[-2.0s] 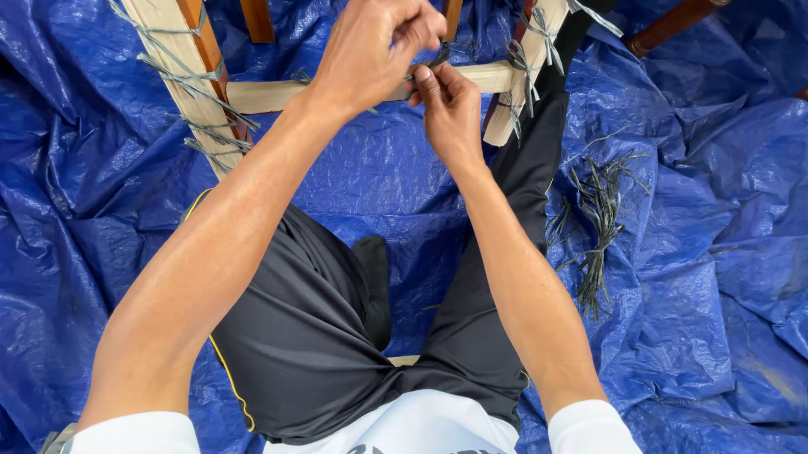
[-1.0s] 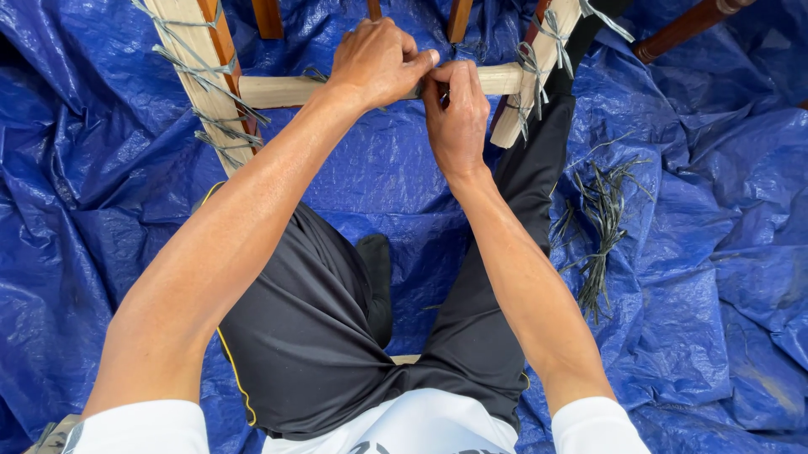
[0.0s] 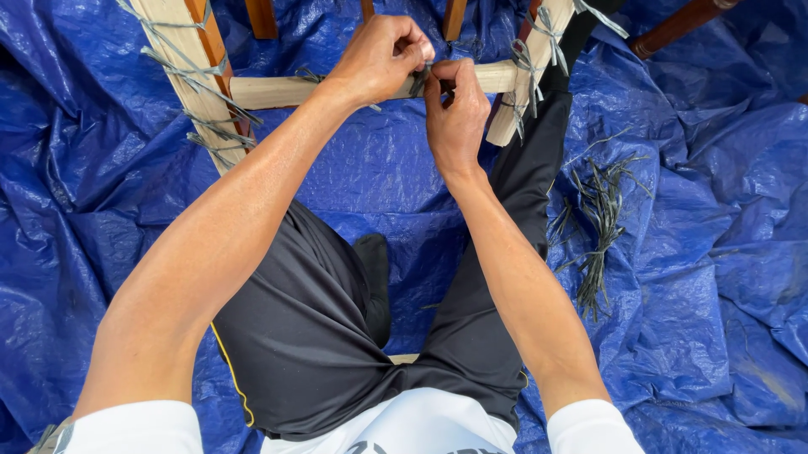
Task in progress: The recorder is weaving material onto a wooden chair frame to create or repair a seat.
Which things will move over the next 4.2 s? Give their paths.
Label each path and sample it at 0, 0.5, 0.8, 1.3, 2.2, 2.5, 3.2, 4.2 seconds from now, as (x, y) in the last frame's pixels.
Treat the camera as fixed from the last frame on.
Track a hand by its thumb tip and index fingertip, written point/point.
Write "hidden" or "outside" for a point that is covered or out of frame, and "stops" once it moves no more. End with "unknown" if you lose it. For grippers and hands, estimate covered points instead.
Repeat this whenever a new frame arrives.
left hand: (431, 47)/(425, 51) (416, 64)/(422, 60) (414, 62)/(424, 55) (415, 68)/(422, 55) (413, 69)/(418, 60) (413, 62)/(419, 58) (428, 48)/(422, 38) (422, 31)/(417, 20)
right hand: (432, 74)/(439, 74) (430, 70)/(438, 77) (431, 69)/(442, 77) (428, 67)/(441, 77) (427, 67)/(437, 73) (428, 67)/(434, 68) (422, 71)/(427, 73) (407, 59)/(418, 56)

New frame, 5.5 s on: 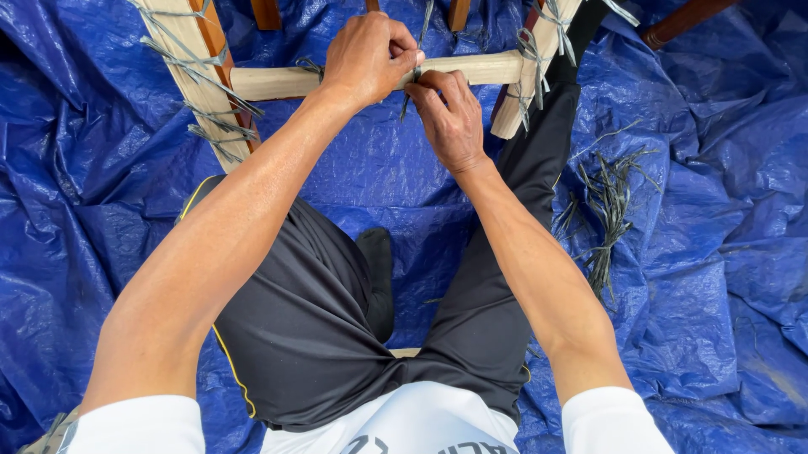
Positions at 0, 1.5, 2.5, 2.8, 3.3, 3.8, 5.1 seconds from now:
left hand: (420, 55)/(412, 54) (417, 50)/(419, 52) (423, 57)/(414, 58) (420, 57)/(414, 58) (413, 67)/(415, 57) (412, 64)/(407, 61) (406, 65)/(420, 39)
right hand: (413, 98)/(411, 84) (432, 71)/(435, 64) (434, 63)/(431, 68) (422, 67)/(423, 66) (431, 70)/(428, 79) (429, 69)/(427, 78) (482, 244)/(482, 239)

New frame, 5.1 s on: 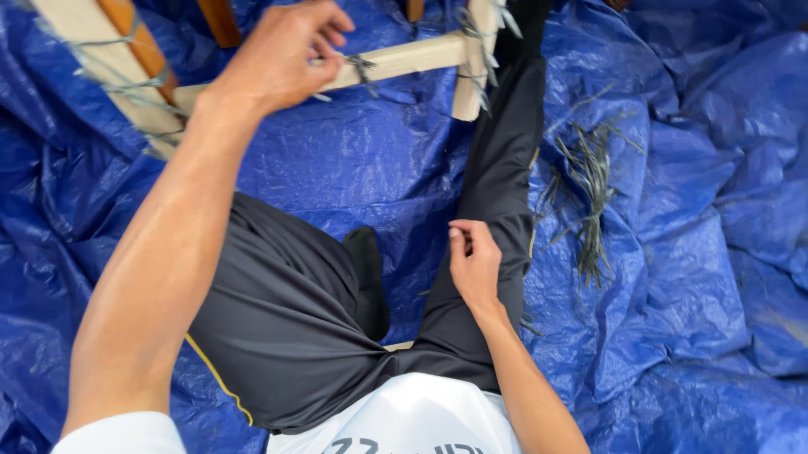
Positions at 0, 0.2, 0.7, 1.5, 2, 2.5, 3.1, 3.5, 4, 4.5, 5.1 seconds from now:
grey plastic twine strip: (549, 192) (549, 192) (549, 192) (542, 240) (562, 254) (587, 233) (449, 179) (387, 141) (400, 124) (391, 161) (387, 105)
grey plastic twine strip: hidden hidden hidden hidden (550, 249) (574, 223) (449, 188) (405, 220) (364, 235) stops
left hand: (335, 58)/(345, 28) (312, 48)/(327, 18) (288, 50)/(287, 38) (284, 55)/(293, 41) (300, 55)/(309, 48) (332, 66)/(344, 54) (452, 158)/(450, 178) (367, 53)/(357, 74) (405, 100)/(406, 112) (376, 78)/(364, 61) (393, 45)/(372, 51)
right hand: (455, 229)/(455, 223) (521, 228)/(523, 219) (519, 257)/(527, 252) (528, 240)/(531, 242) (554, 243)/(542, 241) (566, 236)/(553, 234) (452, 214)/(430, 219) (404, 246)/(406, 254) (412, 143)/(398, 138) (402, 169)/(392, 174) (386, 77)/(386, 77)

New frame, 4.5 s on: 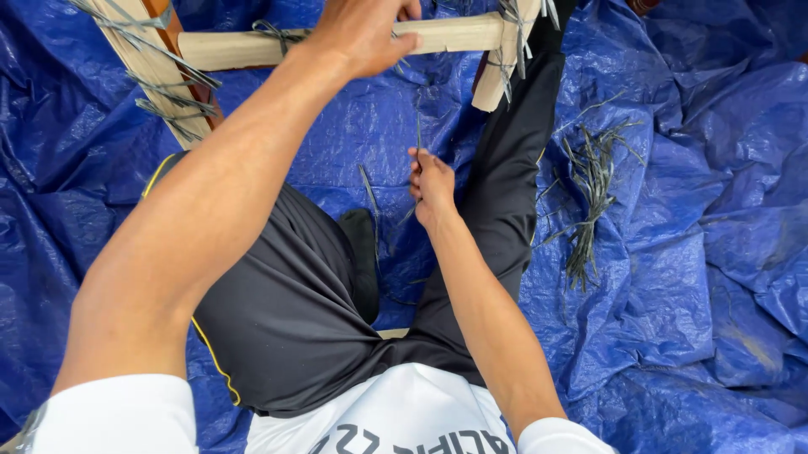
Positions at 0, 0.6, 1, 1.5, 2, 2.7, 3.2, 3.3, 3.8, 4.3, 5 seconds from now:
grey plastic twine strip: (418, 136) (426, 78) (432, 59) (442, 17) (465, 20) (426, 37) (428, 48) (428, 45) (482, 11) (443, 34) (433, 36)
left hand: (420, 46)/(411, 26) (443, 15)/(419, 18) (437, 10)/(426, 11) (425, 17)/(424, 9) (439, 4)/outside (438, 4)/outside outside outside (469, 23)/(469, 17) outside outside
right hand: (423, 148)/(412, 151) (427, 49)/(427, 48) (434, 65)/(422, 73) outside unknown

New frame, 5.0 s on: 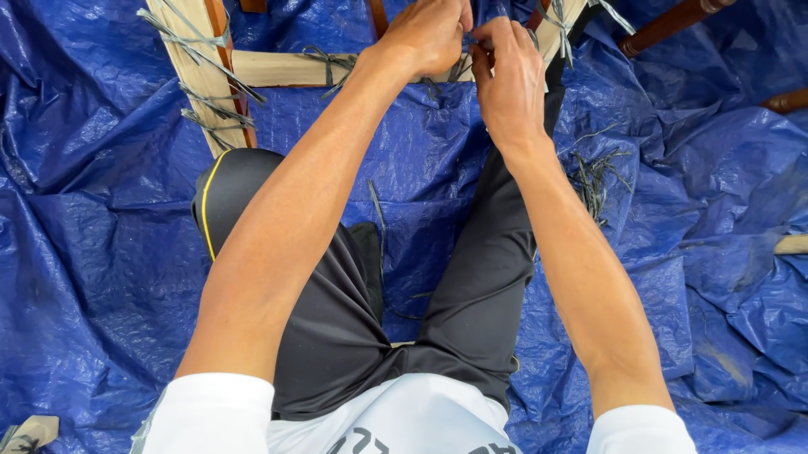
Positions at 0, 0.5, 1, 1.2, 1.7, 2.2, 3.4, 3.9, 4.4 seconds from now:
left hand: (456, 24)/(463, 24) (485, 18)/(477, 25) outside/(448, 9) (483, 18)/(478, 29) outside/(474, 12) (447, 47)/(463, 43) (450, 42)/(450, 40) (454, 42)/(450, 42) (445, 31)/(439, 30)
right hand: (474, 46)/(481, 37) (478, 37)/(487, 43) (483, 70)/(488, 84) (479, 39)/(485, 44) (470, 42)/(461, 42) (471, 39)/(464, 49) (469, 53)/(465, 49) (461, 52)/(467, 45) (463, 49)/(472, 46)

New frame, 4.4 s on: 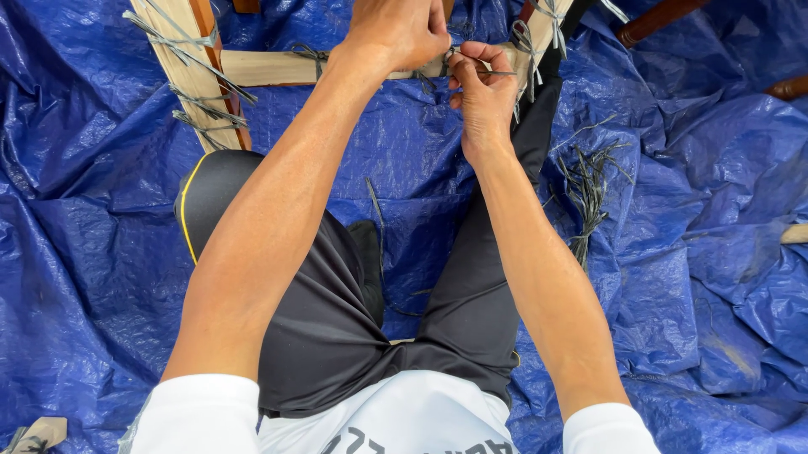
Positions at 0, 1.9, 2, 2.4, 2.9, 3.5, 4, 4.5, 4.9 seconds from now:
grey plastic twine strip: (380, 219) (380, 219) (380, 219) (380, 219) (380, 219) (403, 238) (416, 224) (466, 194) (454, 158)
right hand: (455, 53)/(464, 49) (381, 257)/(383, 248) (379, 264)/(383, 252) (384, 267)/(390, 248) (391, 274)/(388, 263) (402, 245)/(415, 225) (450, 183)/(443, 160) (466, 165)/(469, 125) (443, 126)/(455, 119)

